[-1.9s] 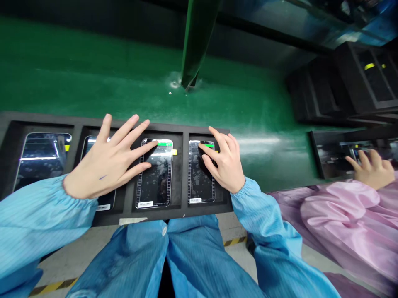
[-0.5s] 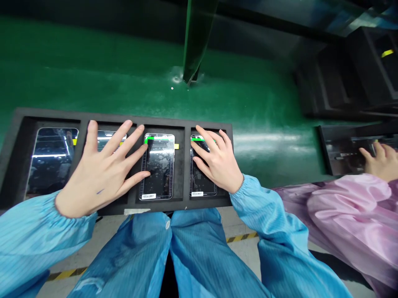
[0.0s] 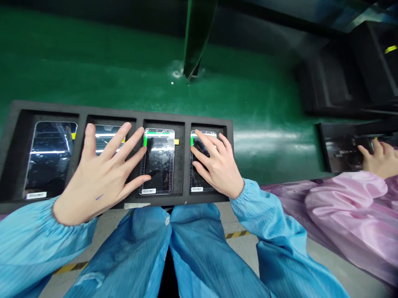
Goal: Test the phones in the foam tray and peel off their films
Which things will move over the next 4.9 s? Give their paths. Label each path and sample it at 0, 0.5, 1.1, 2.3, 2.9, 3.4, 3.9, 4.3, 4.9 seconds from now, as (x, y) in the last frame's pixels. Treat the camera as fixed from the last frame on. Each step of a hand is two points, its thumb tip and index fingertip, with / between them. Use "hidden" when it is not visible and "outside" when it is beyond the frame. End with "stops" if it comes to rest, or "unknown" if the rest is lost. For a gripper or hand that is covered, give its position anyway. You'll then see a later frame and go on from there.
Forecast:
left hand: (149, 174)/(149, 149) (148, 189)/(147, 161) unknown
right hand: (194, 161)/(191, 149) (193, 171)/(190, 160) (192, 184)/(189, 173) (201, 186)/(193, 185) (197, 145)/(192, 135) (202, 143)/(197, 137) (200, 143)/(195, 134) (201, 143)/(195, 137) (201, 145)/(195, 139)

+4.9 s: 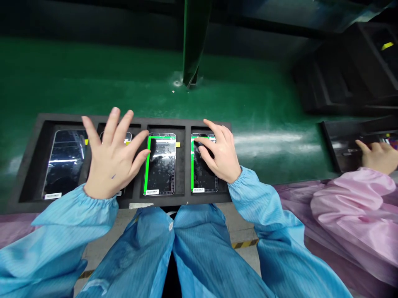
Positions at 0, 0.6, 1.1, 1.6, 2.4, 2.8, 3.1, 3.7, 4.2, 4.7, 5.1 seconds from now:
left hand: (147, 149)/(151, 132) (155, 158)/(165, 141) (173, 157)/(176, 140) (175, 157)/(178, 139) (176, 168)/(178, 149) (177, 181)/(177, 158) (177, 187)/(176, 162) (177, 198)/(177, 172) (172, 210)/(175, 181) (167, 220)/(176, 192) (159, 220)/(175, 196)
right hand: (201, 146)/(196, 141) (224, 153)/(217, 147) (217, 151)/(214, 141) (216, 152)/(214, 142) (216, 161)/(213, 153) (218, 168)/(214, 161) (219, 173)/(214, 166) (220, 181)/(214, 175) (220, 190)/(214, 184) (221, 196)/(214, 193) (222, 196)/(214, 193)

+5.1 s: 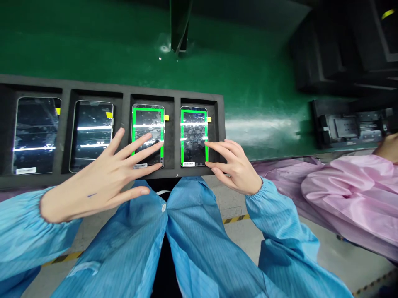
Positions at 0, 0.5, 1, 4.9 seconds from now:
left hand: (148, 190)/(165, 167) (150, 184)/(167, 166) (145, 178)/(164, 169) (61, 160)/(101, 141)
right hand: (213, 167)/(205, 166) (212, 166)/(205, 164) (214, 166)/(206, 166) (164, 169)/(157, 163)

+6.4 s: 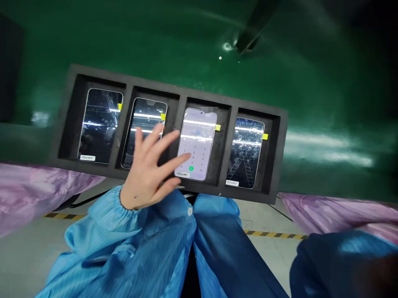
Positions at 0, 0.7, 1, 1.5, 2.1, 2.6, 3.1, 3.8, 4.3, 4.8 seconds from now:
left hand: (179, 177)/(191, 157) (185, 214)/(197, 184) (169, 195)/(183, 171) (171, 169)/(177, 143) (169, 167)/(174, 140) (167, 167)/(170, 139) (165, 168)/(168, 136) stops

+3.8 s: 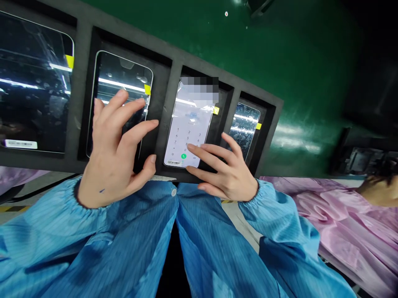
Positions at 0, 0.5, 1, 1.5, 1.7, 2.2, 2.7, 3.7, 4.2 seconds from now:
left hand: (151, 158)/(159, 120) (151, 158)/(160, 120) (151, 158)/(158, 118) (151, 157)/(157, 118) (152, 156)/(158, 118) (151, 157)/(154, 116) stops
right hand: (194, 190)/(187, 168) (202, 193)/(195, 171) (214, 181)/(203, 159) (210, 168)/(198, 145) (220, 169)/(209, 151) (205, 183)/(195, 165) (206, 175)/(199, 140) (210, 167)/(201, 137) (202, 158)/(199, 125)

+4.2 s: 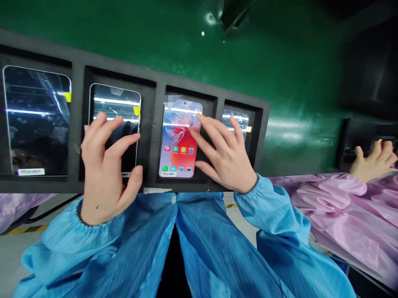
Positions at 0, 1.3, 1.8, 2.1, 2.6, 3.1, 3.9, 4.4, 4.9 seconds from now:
right hand: (193, 168)/(188, 136) (192, 170)/(183, 154) (192, 175)/(182, 160) (208, 149)/(204, 137) (207, 147)/(204, 133) (200, 162)/(194, 144) (198, 172)/(187, 154) (215, 153)/(208, 122) (205, 175)/(203, 137)

